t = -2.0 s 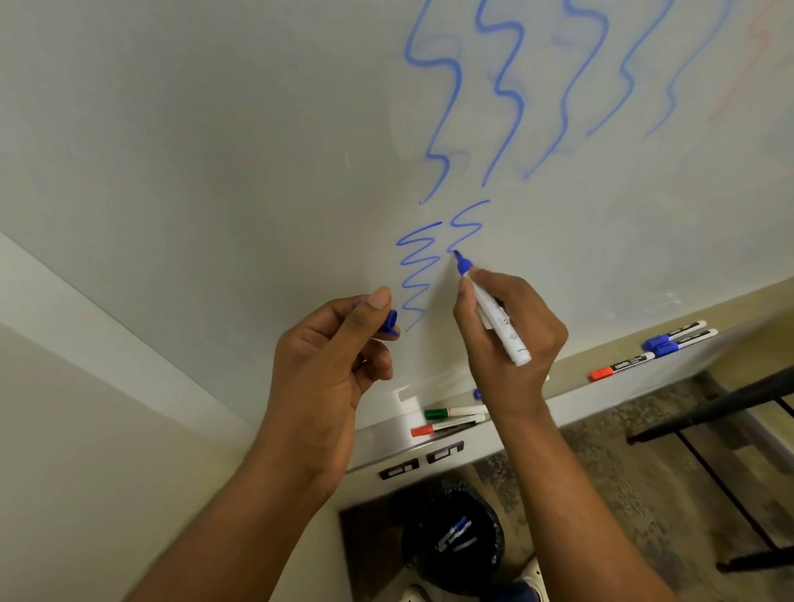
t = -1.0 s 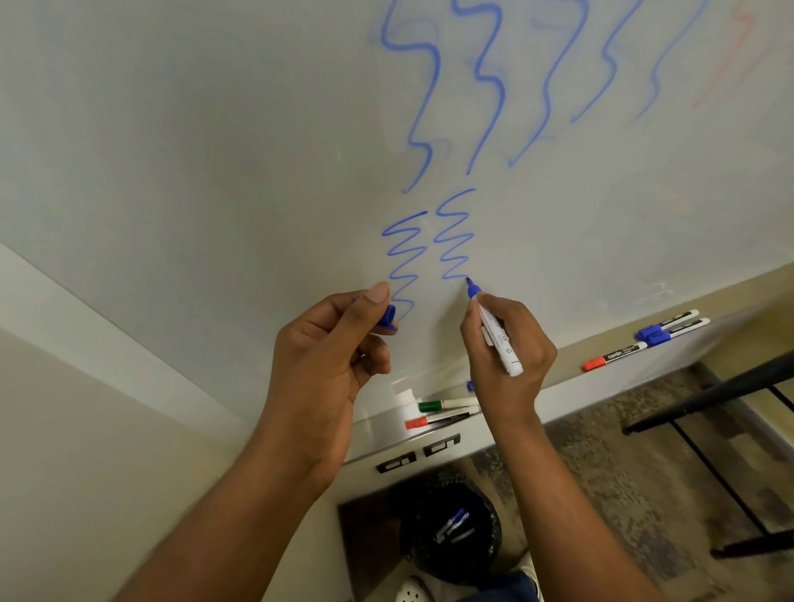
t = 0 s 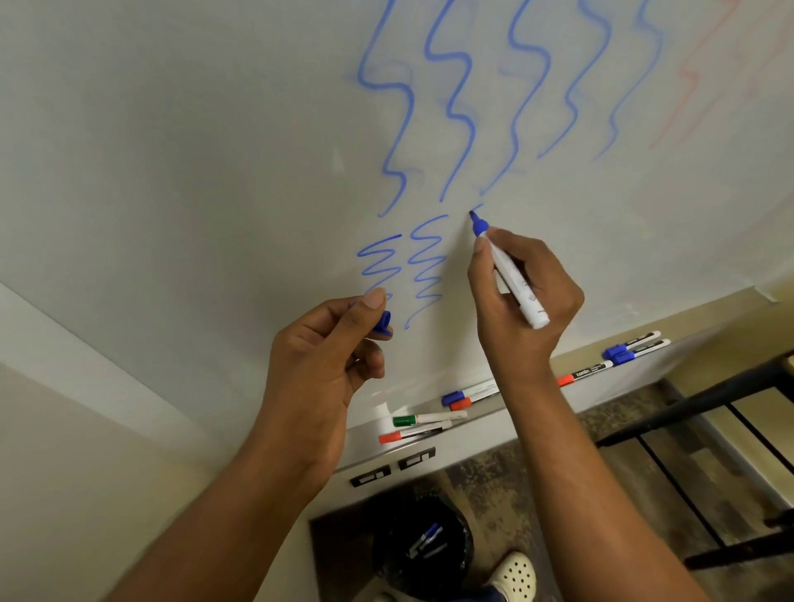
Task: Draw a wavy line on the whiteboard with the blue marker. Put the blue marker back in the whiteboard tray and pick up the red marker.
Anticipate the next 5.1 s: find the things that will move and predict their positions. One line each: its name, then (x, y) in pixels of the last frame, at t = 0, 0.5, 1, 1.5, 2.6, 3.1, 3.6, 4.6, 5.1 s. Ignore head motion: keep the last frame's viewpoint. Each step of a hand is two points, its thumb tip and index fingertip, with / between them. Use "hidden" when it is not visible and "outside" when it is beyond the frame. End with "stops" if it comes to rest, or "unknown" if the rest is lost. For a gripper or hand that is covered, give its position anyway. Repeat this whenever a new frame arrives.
blue whiteboard marker: (511, 271) (504, 305) (517, 323) (505, 347) (583, 261) (579, 287) (553, 326) (510, 419) (543, 411)
blue marker cap: (382, 321) (414, 315) (419, 333) (409, 341) (456, 303) (463, 307) (466, 317) (409, 374) (468, 379)
left hand: (379, 298)/(388, 313) (404, 296)/(408, 310) (409, 313)/(412, 326) (395, 321)/(401, 335) (441, 288)/(444, 303) (447, 293)/(451, 307) (448, 300)/(451, 316) (405, 352)/(424, 353) (462, 362)/(481, 369)
right hand: (493, 243)/(496, 238) (481, 280)/(482, 277) (496, 298)/(495, 295) (487, 325)/(488, 321) (551, 240)/(553, 236) (551, 269)/(551, 265) (526, 308)/(525, 304) (489, 387)/(479, 377) (509, 385)/(505, 383)

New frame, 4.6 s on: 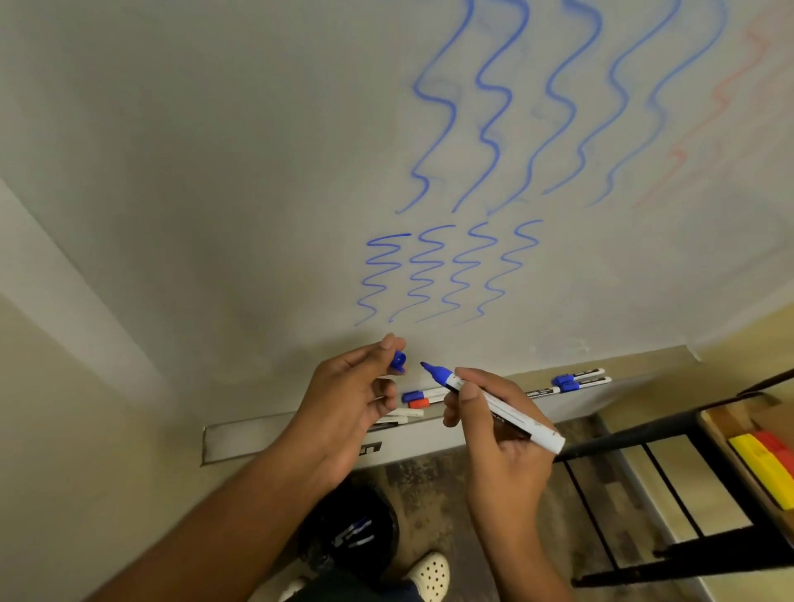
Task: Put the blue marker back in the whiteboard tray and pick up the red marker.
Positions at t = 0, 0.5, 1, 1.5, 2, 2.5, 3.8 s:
blue whiteboard marker: (496, 407) (513, 408) (582, 386) (583, 380) (573, 368) (572, 369) (578, 369)
blue marker cap: (397, 361) (450, 374) (559, 357) (587, 372) (581, 363) (579, 363) (566, 369)
red marker cap: (418, 403) (418, 403) (418, 403) (418, 403) (418, 403) (418, 403) (425, 389)
left hand: (393, 341)/(410, 346) (446, 359)/(460, 369) (552, 358)/(555, 364) (573, 377)/(568, 368) (570, 367)/(559, 370) (563, 368)/(562, 370) (432, 393)/(420, 396)
right hand: (468, 384)/(460, 374) (484, 386)/(480, 384) (582, 365)/(567, 374) (620, 370)/(618, 368) (602, 358)/(605, 356) (598, 364)/(601, 360) (482, 404)/(469, 395)

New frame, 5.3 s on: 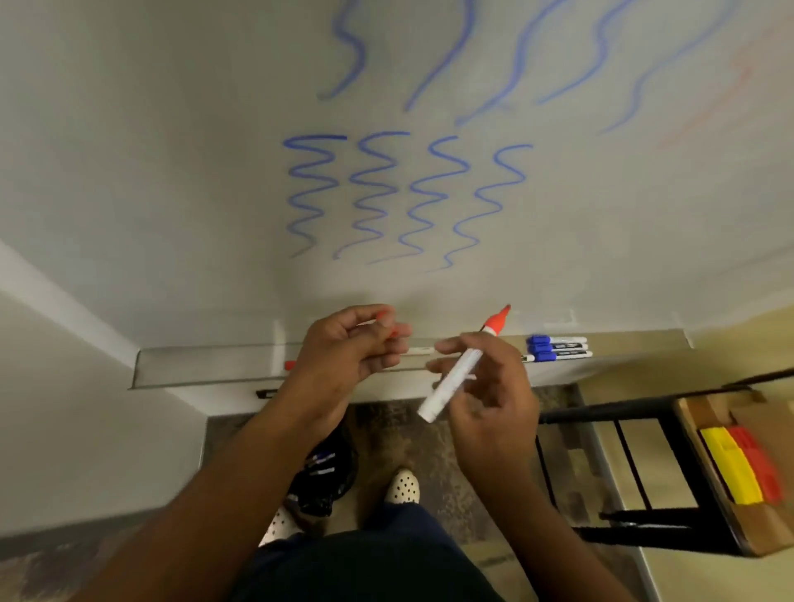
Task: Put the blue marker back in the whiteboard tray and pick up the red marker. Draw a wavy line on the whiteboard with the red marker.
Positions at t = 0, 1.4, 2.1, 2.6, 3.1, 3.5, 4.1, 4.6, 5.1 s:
red whiteboard marker: (463, 366) (556, 274) (542, 305) (656, 251) (633, 241) (634, 259) (601, 279) (577, 297) (715, 242)
red marker cap: (392, 331) (536, 216) (547, 224) (560, 242) (553, 237) (544, 237) (551, 237) (554, 239) (565, 235)
left hand: (389, 321)/(394, 314) (552, 197)/(541, 206) (563, 206)/(552, 216) (583, 225)/(571, 233) (578, 218)/(566, 226) (565, 217)/(555, 227) (571, 220)/(560, 228) (571, 223)/(561, 230) (586, 219)/(573, 226)
right hand: (447, 372)/(454, 342) (564, 240)/(561, 245) (546, 277)/(540, 283) (664, 217)/(683, 206) (646, 203)/(656, 199) (657, 220)/(645, 222) (608, 245)/(606, 246) (581, 267)/(577, 266) (728, 202)/(724, 199)

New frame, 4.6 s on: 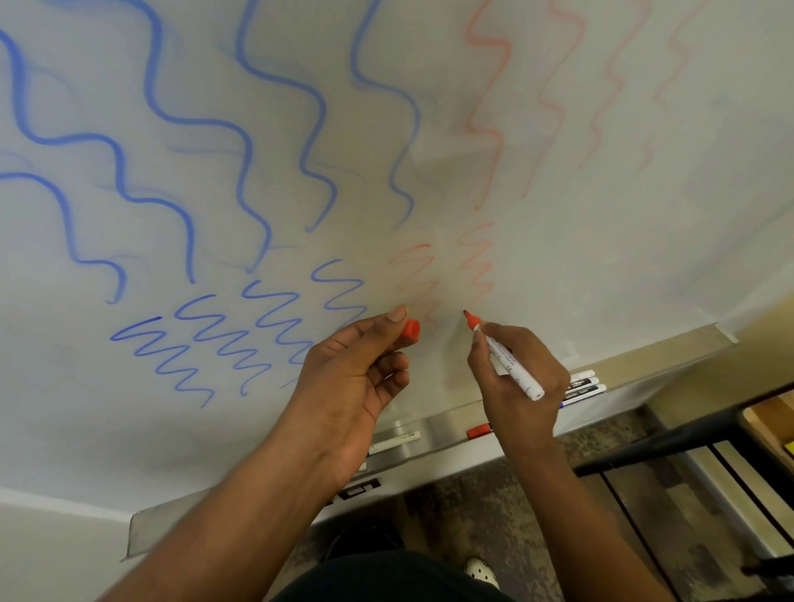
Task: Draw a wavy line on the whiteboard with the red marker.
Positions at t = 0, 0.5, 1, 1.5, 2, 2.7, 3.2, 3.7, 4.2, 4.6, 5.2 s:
red whiteboard marker: (505, 357) (606, 268) (581, 295) (560, 317) (550, 340) (649, 272) (602, 282) (616, 295) (605, 314) (583, 335) (688, 264)
red marker cap: (411, 329) (419, 322) (428, 324) (430, 332) (436, 339) (491, 323) (509, 324) (513, 327) (524, 332) (564, 318) (581, 313)
left hand: (405, 316)/(409, 320) (416, 308)/(419, 313) (425, 309)/(428, 315) (428, 318)/(431, 322) (435, 324)/(438, 327) (490, 307)/(487, 314) (507, 310)/(505, 316) (512, 312)/(507, 319) (522, 316)/(518, 323) (561, 305)/(563, 314) (581, 297)/(577, 306)
right hand: (485, 332)/(486, 329) (583, 234)/(582, 230) (557, 262)/(555, 258) (540, 288)/(539, 285) (530, 312)/(529, 307) (610, 245)/(626, 232) (575, 260)/(587, 249) (588, 273)/(596, 262) (581, 293)/(588, 286) (569, 311)/(567, 306) (659, 235)/(665, 227)

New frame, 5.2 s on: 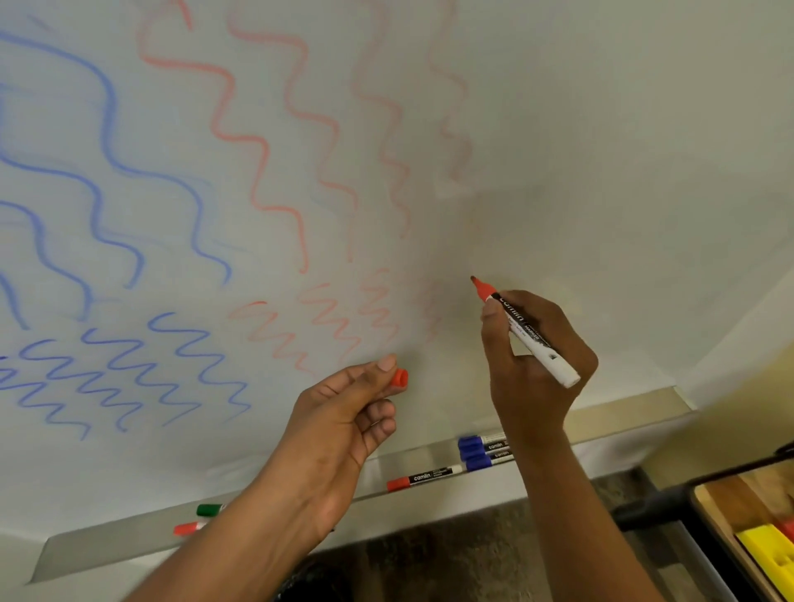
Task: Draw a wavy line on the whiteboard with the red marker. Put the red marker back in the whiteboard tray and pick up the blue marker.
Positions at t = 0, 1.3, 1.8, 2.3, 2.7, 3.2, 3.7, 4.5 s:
red whiteboard marker: (527, 334) (522, 361) (515, 381) (451, 441) (349, 491) outside outside (329, 509)
red marker cap: (398, 379) (405, 370) (398, 385) (345, 411) (266, 438) (172, 508) (110, 529) (282, 503)
left hand: (394, 363)/(402, 371) (400, 357)/(405, 363) (394, 372)/(400, 377) (334, 401)/(346, 395) (226, 436)/(262, 421) (110, 518)/(153, 498) (25, 561)/(70, 552) (265, 512)/(272, 492)
right hand: (500, 303)/(508, 295) (498, 333)/(506, 329) (492, 357)/(496, 351) (406, 410)/(409, 407) (278, 461)/(259, 466) (127, 583)/(111, 591) outside/(86, 583) (359, 521)/(368, 507)

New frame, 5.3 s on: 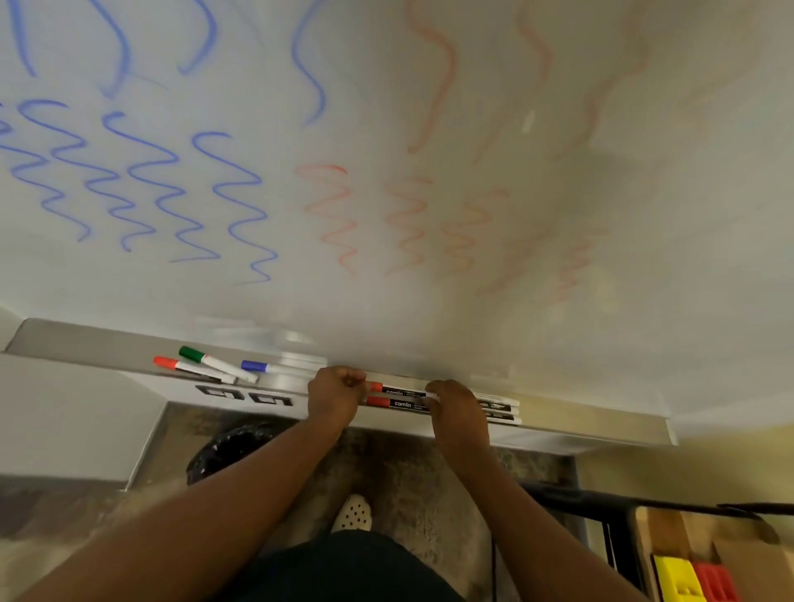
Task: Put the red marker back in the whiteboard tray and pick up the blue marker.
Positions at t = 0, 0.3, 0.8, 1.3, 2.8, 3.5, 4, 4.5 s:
red whiteboard marker: (403, 391) (405, 397) (410, 396) (412, 399) (430, 396) stops
blue whiteboard marker: (280, 370) (280, 370) (280, 370) (280, 370) (231, 411) (275, 459) (346, 426) (328, 352)
blue marker cap: (254, 366) (254, 366) (254, 366) (254, 366) (233, 379) (228, 363) (280, 318) (262, 296)
left hand: (369, 384)/(363, 377) (374, 389)/(368, 382) (384, 393)/(378, 384) (376, 396)/(374, 384) (220, 382)/(235, 385) (216, 364)/(224, 364) (261, 311)/(275, 308) (245, 295)/(252, 298)
right hand: (432, 395)/(427, 388) (438, 402)/(429, 392) (436, 405)/(429, 395) (433, 405)/(426, 396) (212, 414)/(205, 410) (265, 462)/(252, 418) (312, 398)/(311, 387) (318, 330)/(327, 318)

